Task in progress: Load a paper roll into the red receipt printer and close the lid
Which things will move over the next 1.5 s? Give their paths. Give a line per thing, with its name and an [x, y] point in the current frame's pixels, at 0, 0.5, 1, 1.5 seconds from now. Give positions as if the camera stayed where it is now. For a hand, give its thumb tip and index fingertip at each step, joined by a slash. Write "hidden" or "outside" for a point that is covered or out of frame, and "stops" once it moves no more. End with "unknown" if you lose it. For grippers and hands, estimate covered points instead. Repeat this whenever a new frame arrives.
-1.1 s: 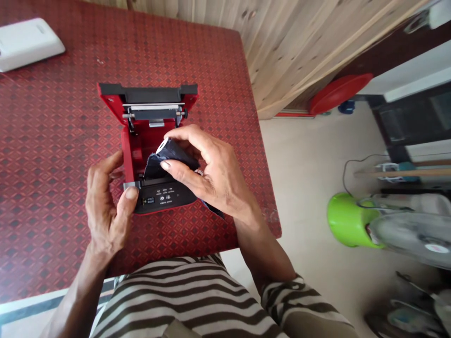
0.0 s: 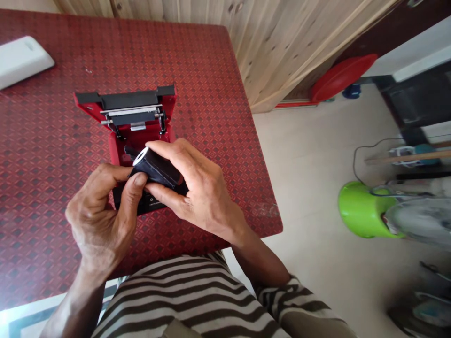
right hand: [150, 180]/[136, 154] [154, 188]/[153, 152] [153, 192]/[155, 154] [152, 197]/[154, 157]

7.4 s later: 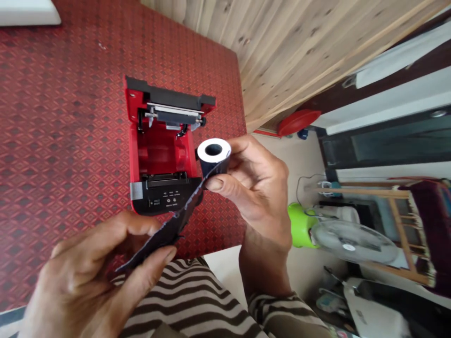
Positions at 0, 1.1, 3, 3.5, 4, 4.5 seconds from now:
black paper roll with white end: [214, 160] [161, 157] [173, 159] [176, 159] [175, 159] [181, 158]
left hand: [163, 252]/[157, 238] [174, 247]/[180, 246] unknown
right hand: [198, 182]/[212, 162] [167, 162]/[164, 157] [181, 195]/[178, 193] [189, 198]/[185, 192] [189, 198]/[184, 193] [193, 195]/[184, 192]

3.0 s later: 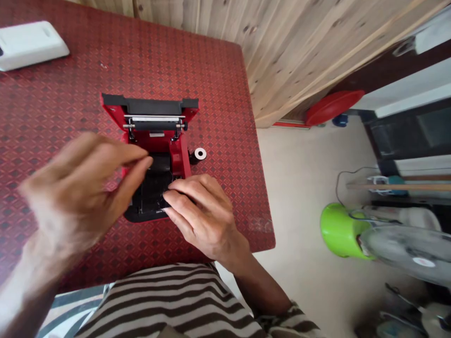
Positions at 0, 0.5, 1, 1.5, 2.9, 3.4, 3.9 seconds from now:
red and black receipt printer with hinged lid: [155, 161] [155, 161] [155, 161] [155, 161] [155, 161] [167, 172] [167, 171]
black paper roll with white end: [159, 165] [169, 165] [168, 165] [168, 164] hidden hidden hidden
right hand: [169, 201]/[165, 199] [176, 205]/[173, 198] [177, 204]/[172, 199] [179, 201]/[171, 198] [189, 217]/[201, 191] [202, 202]/[202, 182] [204, 198]/[204, 182]

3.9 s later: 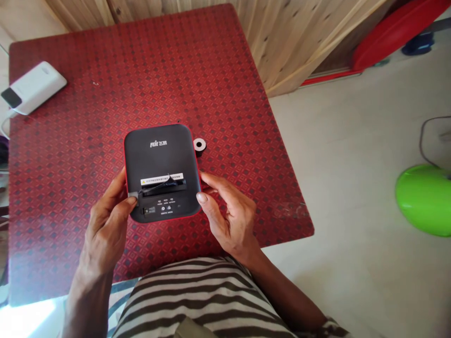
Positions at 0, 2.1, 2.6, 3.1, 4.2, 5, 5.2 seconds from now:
red and black receipt printer with hinged lid: [162, 173] hidden hidden [157, 164] stops
black paper roll with white end: [199, 146] [199, 146] [199, 146] [232, 134] [160, 208] [159, 168] [161, 168]
right hand: [200, 194]/[197, 177] [217, 180]/[217, 170] [216, 153]/[212, 144] [224, 154]/[221, 140] [168, 233]/[157, 212] [161, 160]/[161, 167] [162, 157]/[162, 165]

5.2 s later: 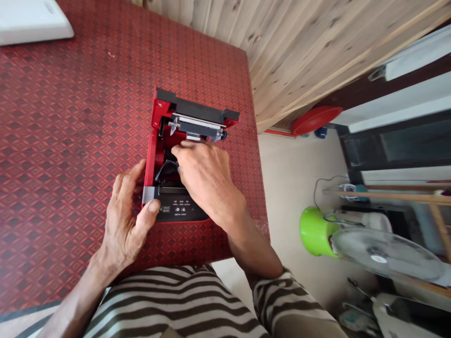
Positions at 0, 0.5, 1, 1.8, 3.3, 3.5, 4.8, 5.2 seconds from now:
red and black receipt printer with hinged lid: [183, 160] [181, 158] [182, 162] [182, 162] [182, 162] [183, 168] [186, 173] [186, 173]
black paper roll with white end: [173, 166] [177, 156] [181, 164] [188, 159] [188, 163] [191, 162] hidden hidden
left hand: [155, 199]/[149, 161] [155, 200]/[149, 162] [142, 191]/[143, 160] [194, 107]/[175, 70] [217, 143]/[195, 58] [207, 154]/[194, 118] unknown
right hand: [179, 155]/[173, 163] [173, 189]/[151, 170] [185, 198]/[170, 192] [210, 193]/[189, 181] [207, 203]/[189, 197] [207, 203]/[190, 197] [198, 206]/[186, 203] [195, 208]/[187, 203]

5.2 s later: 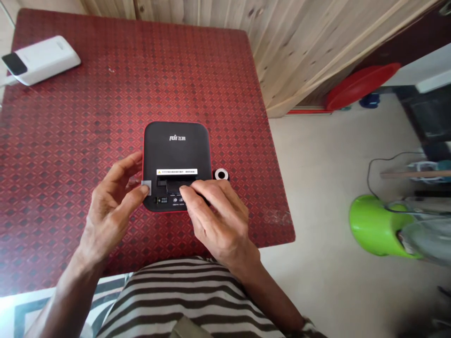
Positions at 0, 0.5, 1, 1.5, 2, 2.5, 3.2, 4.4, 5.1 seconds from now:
red and black receipt printer with hinged lid: [177, 165] [179, 164] [175, 156] [173, 155] [175, 155] stops
black paper roll with white end: hidden hidden [169, 158] [167, 159] [172, 163] [261, 119] [230, 151] stops
black paper roll with white end: [221, 176] [221, 176] [221, 176] [221, 176] [221, 176] [221, 176] [221, 176] [176, 161] [175, 166]
left hand: [149, 185]/[143, 155] [151, 182]/[146, 154] [142, 187]/[139, 152] [177, 208]/[142, 154] [178, 208]/[143, 155] [178, 207]/[146, 153] [178, 207]/[150, 152] [181, 219]/[158, 173] [172, 204]/[158, 175]
right hand: [189, 197]/[180, 192] [192, 196]/[183, 192] [182, 166]/[173, 167] [172, 147]/[163, 144] [174, 161]/[163, 154] [241, 136]/[253, 114] [234, 166]/[235, 152] [182, 169]/[176, 164] [173, 151]/[172, 156]

